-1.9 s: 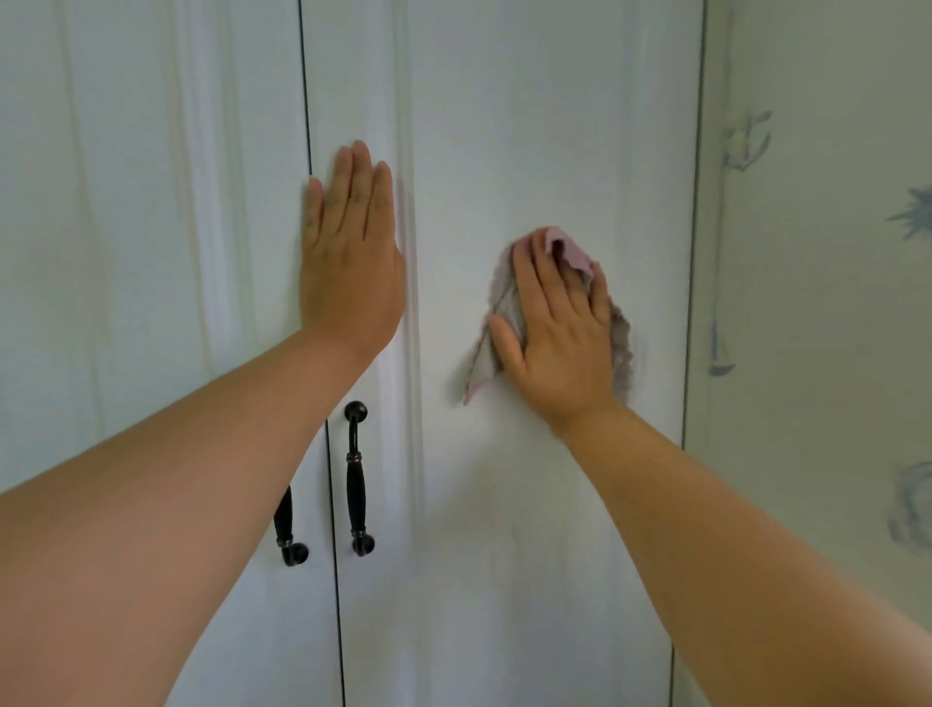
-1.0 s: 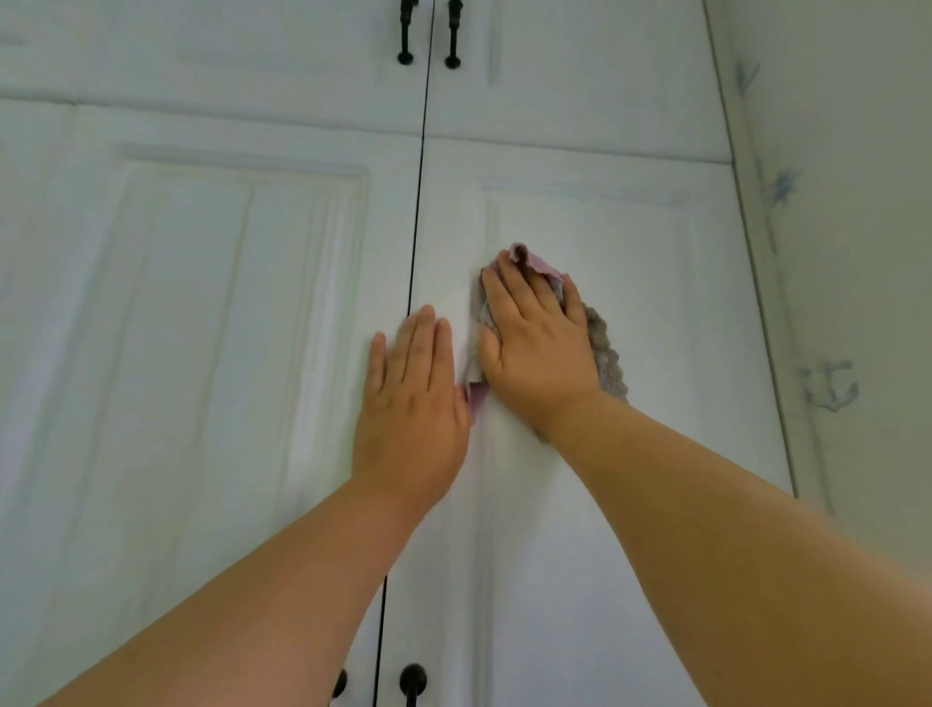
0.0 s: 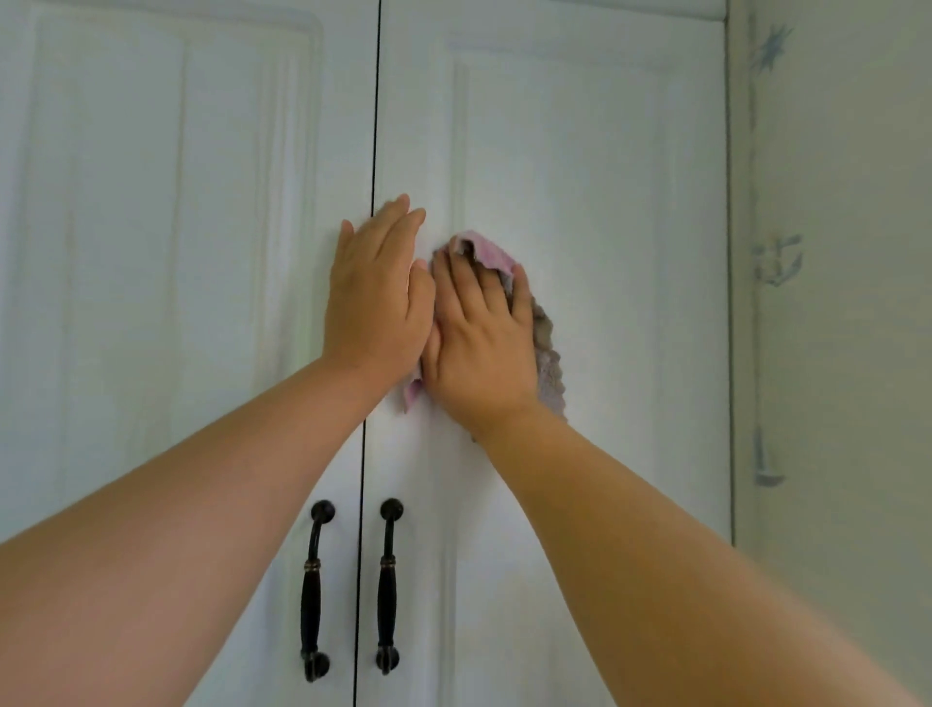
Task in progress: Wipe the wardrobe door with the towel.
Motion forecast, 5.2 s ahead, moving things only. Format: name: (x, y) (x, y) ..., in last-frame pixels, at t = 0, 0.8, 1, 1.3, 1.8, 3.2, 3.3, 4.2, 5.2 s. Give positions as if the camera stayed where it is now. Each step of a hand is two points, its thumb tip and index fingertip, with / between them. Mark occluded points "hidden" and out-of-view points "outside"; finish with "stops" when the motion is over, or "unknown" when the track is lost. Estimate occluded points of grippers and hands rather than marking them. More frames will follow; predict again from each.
pink and grey towel: (491, 318) (654, 283) (657, 190) (661, 186) (659, 488) (505, 693) (522, 665) (480, 553) (569, 676)
left hand: (409, 255)/(413, 213) (519, 306)/(500, 238) (521, 307)/(501, 236) (520, 305)/(502, 234) (516, 364)/(505, 289) (373, 575)/(384, 494) (372, 580)/(386, 499) (384, 573)/(386, 496) (518, 579)/(515, 505)
right hand: (431, 315)/(444, 261) (616, 265)/(640, 208) (619, 179)/(648, 123) (621, 167)/(659, 118) (623, 471)/(656, 424) outside/(446, 675) (512, 682)/(483, 630) (455, 568)/(447, 508) (510, 687)/(514, 628)

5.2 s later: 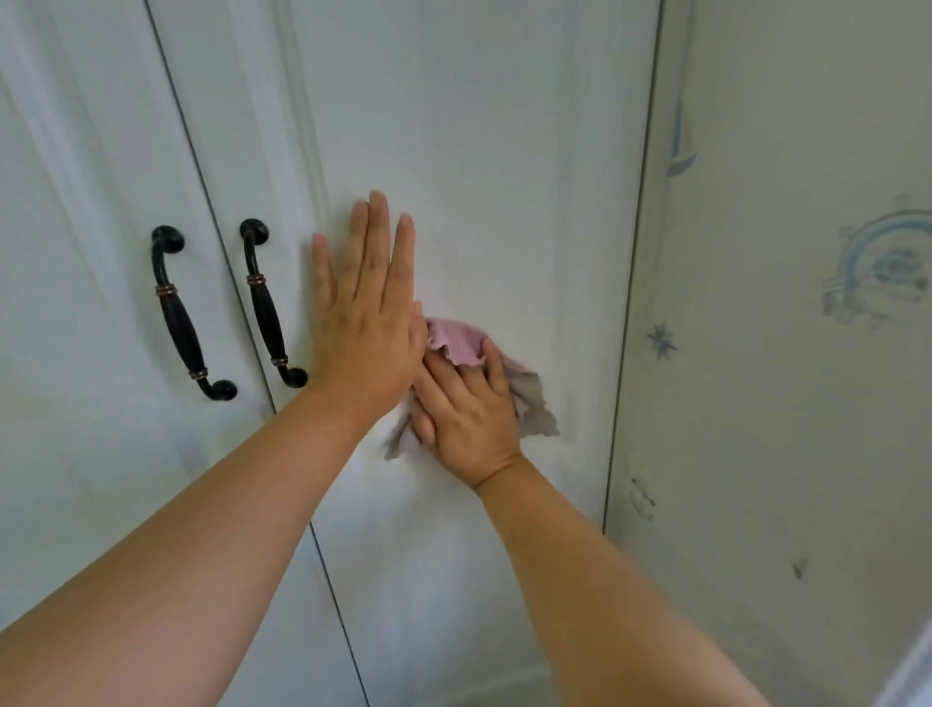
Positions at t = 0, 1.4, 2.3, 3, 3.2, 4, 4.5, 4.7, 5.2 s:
pink and grey towel: (473, 376) (501, 345) (549, 149) (593, 287) (601, 284) (513, 134) outside (333, 99) (422, 442)
left hand: (408, 290)/(392, 212) (414, 283)/(389, 207) (414, 283)/(389, 204) (413, 285)/(390, 208) (413, 284)/(392, 207) (409, 291)/(388, 210) (264, 168)/(283, 157) (242, 218)/(266, 200) (298, 490)/(327, 476)
right hand: (421, 391)/(422, 347) (446, 354)/(449, 292) (510, 138)/(547, 50) (572, 275)/(614, 219) (576, 271)/(611, 216) (474, 109)/(518, 33) outside (260, 84)/outside (405, 453)/(386, 421)

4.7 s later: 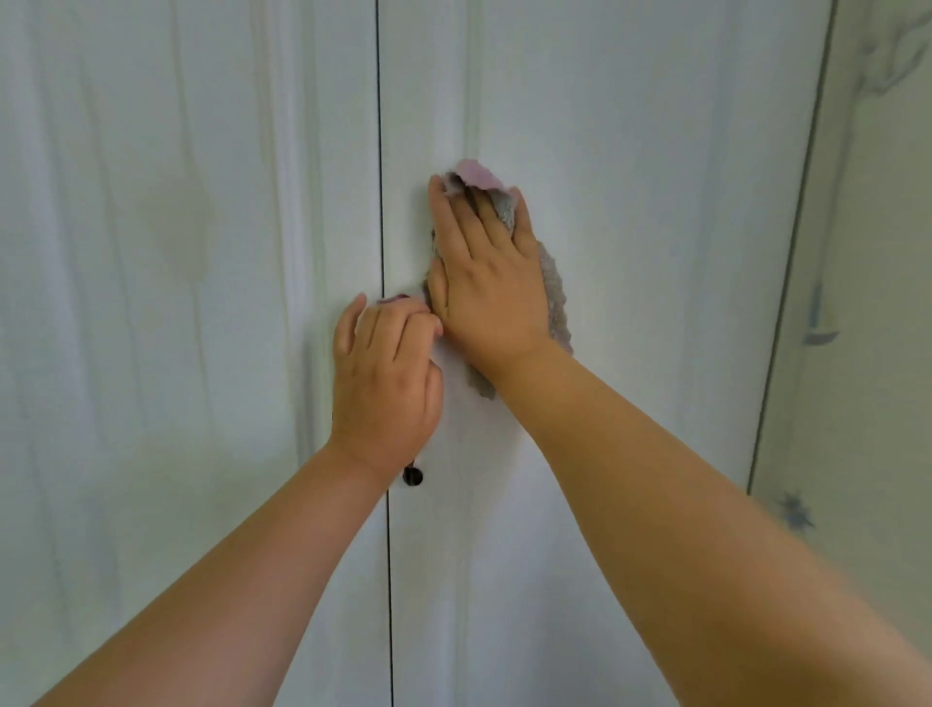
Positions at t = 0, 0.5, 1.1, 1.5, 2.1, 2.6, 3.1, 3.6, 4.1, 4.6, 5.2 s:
pink and grey towel: (495, 262) (512, 564) (594, 652) (489, 637) (425, 624) outside outside outside outside outside outside
left hand: (410, 348)/(428, 334) (392, 588)/(420, 581) outside/(448, 665) (403, 683)/(426, 662) (353, 692)/(369, 686) outside outside outside outside outside outside
right hand: (444, 250)/(447, 182) (493, 571)/(481, 534) (566, 640)/(592, 592) (460, 643)/(463, 593) (392, 635)/(394, 586) outside outside outside outside outside outside

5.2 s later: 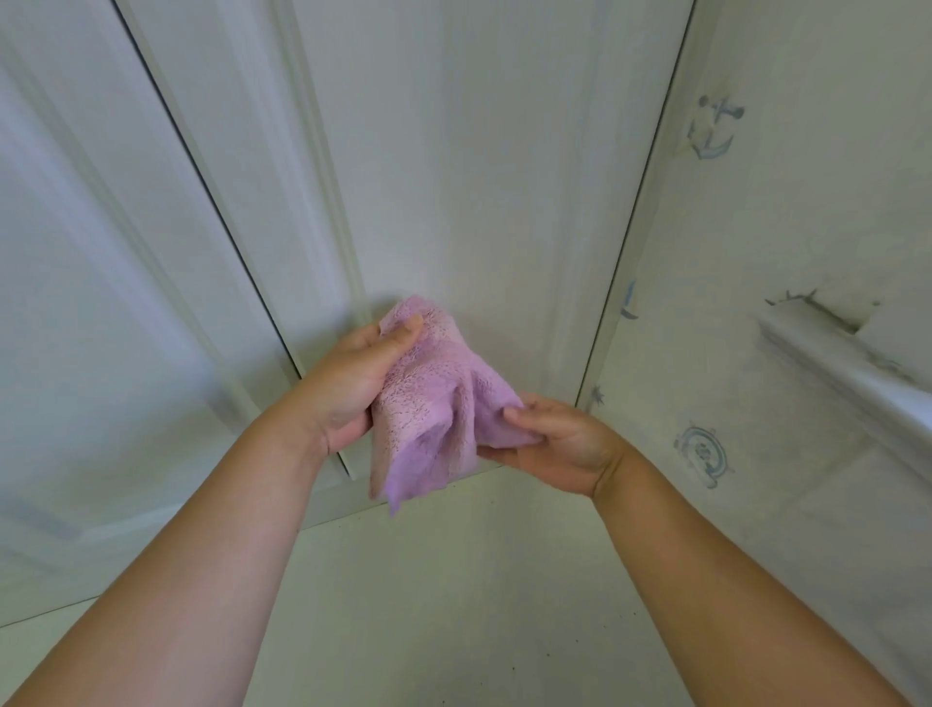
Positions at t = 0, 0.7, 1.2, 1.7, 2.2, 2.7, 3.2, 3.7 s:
pink and grey towel: (437, 396) (505, 307) (500, 156) (429, 280) (424, 377) (408, 325) (453, 265) (550, 234)
left hand: (422, 321)/(443, 325) (423, 342)/(428, 334) (314, 285)/(334, 274) (286, 277)/(292, 230) (265, 286)/(248, 209) (297, 298)/(268, 227) (386, 331)/(347, 267) (391, 332)/(345, 266)
right hand: (493, 410)/(464, 407) (502, 293)/(522, 248) (427, 186)/(417, 162) (387, 304)/(372, 297) (385, 390)/(381, 394) (353, 342)/(348, 331) (391, 282)/(413, 275) (501, 224)/(532, 206)

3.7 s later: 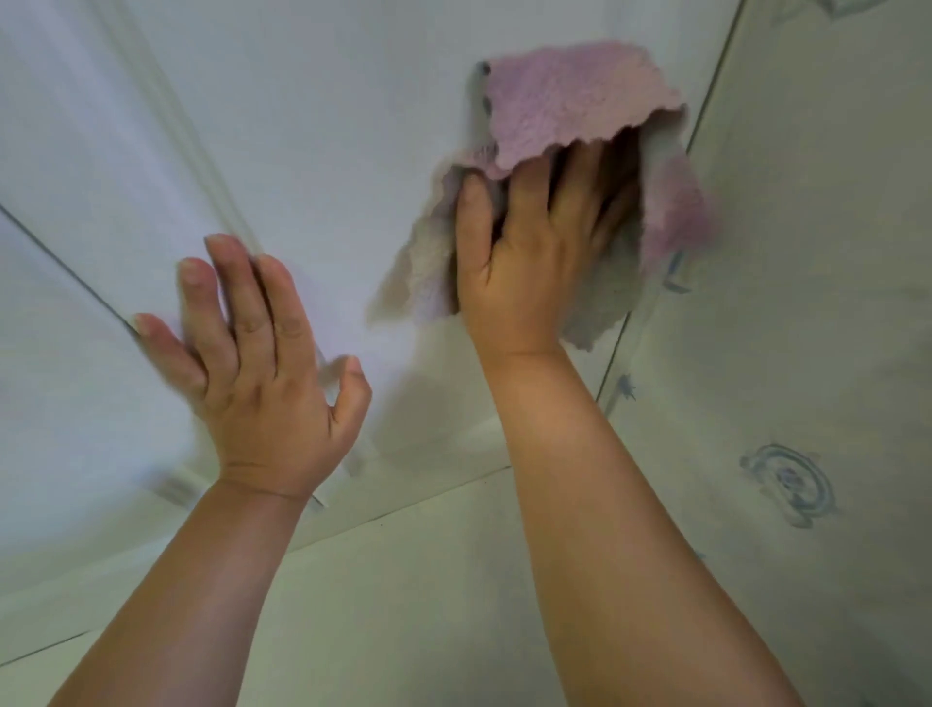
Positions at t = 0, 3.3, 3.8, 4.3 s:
pink and grey towel: (568, 175) hidden (617, 383) (595, 396)
left hand: (340, 337)/(244, 245) (249, 422)/(247, 335) (328, 406)/(286, 316) (338, 405)/(286, 315)

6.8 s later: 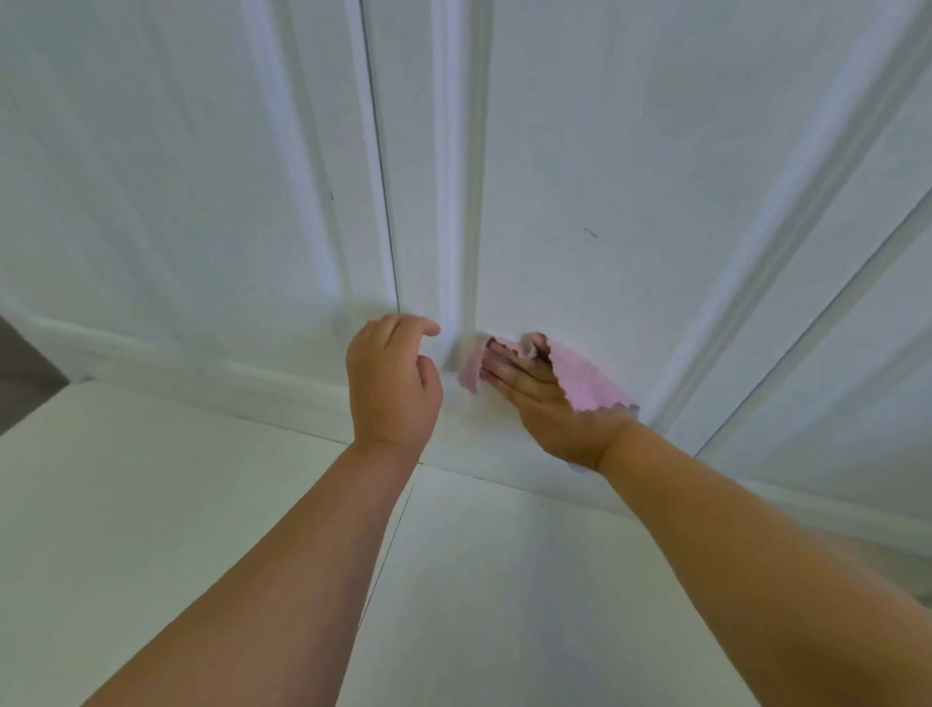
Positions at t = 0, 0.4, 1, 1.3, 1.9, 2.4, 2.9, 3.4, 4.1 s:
pink and grey towel: (550, 372) (545, 296) (496, 441) (605, 473) (514, 443) (487, 440) (693, 481) (656, 463) (668, 421)
left hand: (403, 358)/(431, 333) (394, 409)/(410, 378) (424, 470)/(422, 440) (419, 451)/(422, 430) (395, 457)/(407, 432) (383, 455)/(394, 433) (449, 462)/(461, 442) (426, 436)/(438, 415) (439, 408)/(449, 386)
right hand: (522, 397)/(504, 361) (532, 285)/(510, 242) (464, 449)/(459, 434) (565, 497)/(550, 447) (503, 437)/(472, 413) (494, 510)/(450, 431) (695, 468)/(640, 448) (654, 442)/(656, 401) (659, 405)/(686, 372)

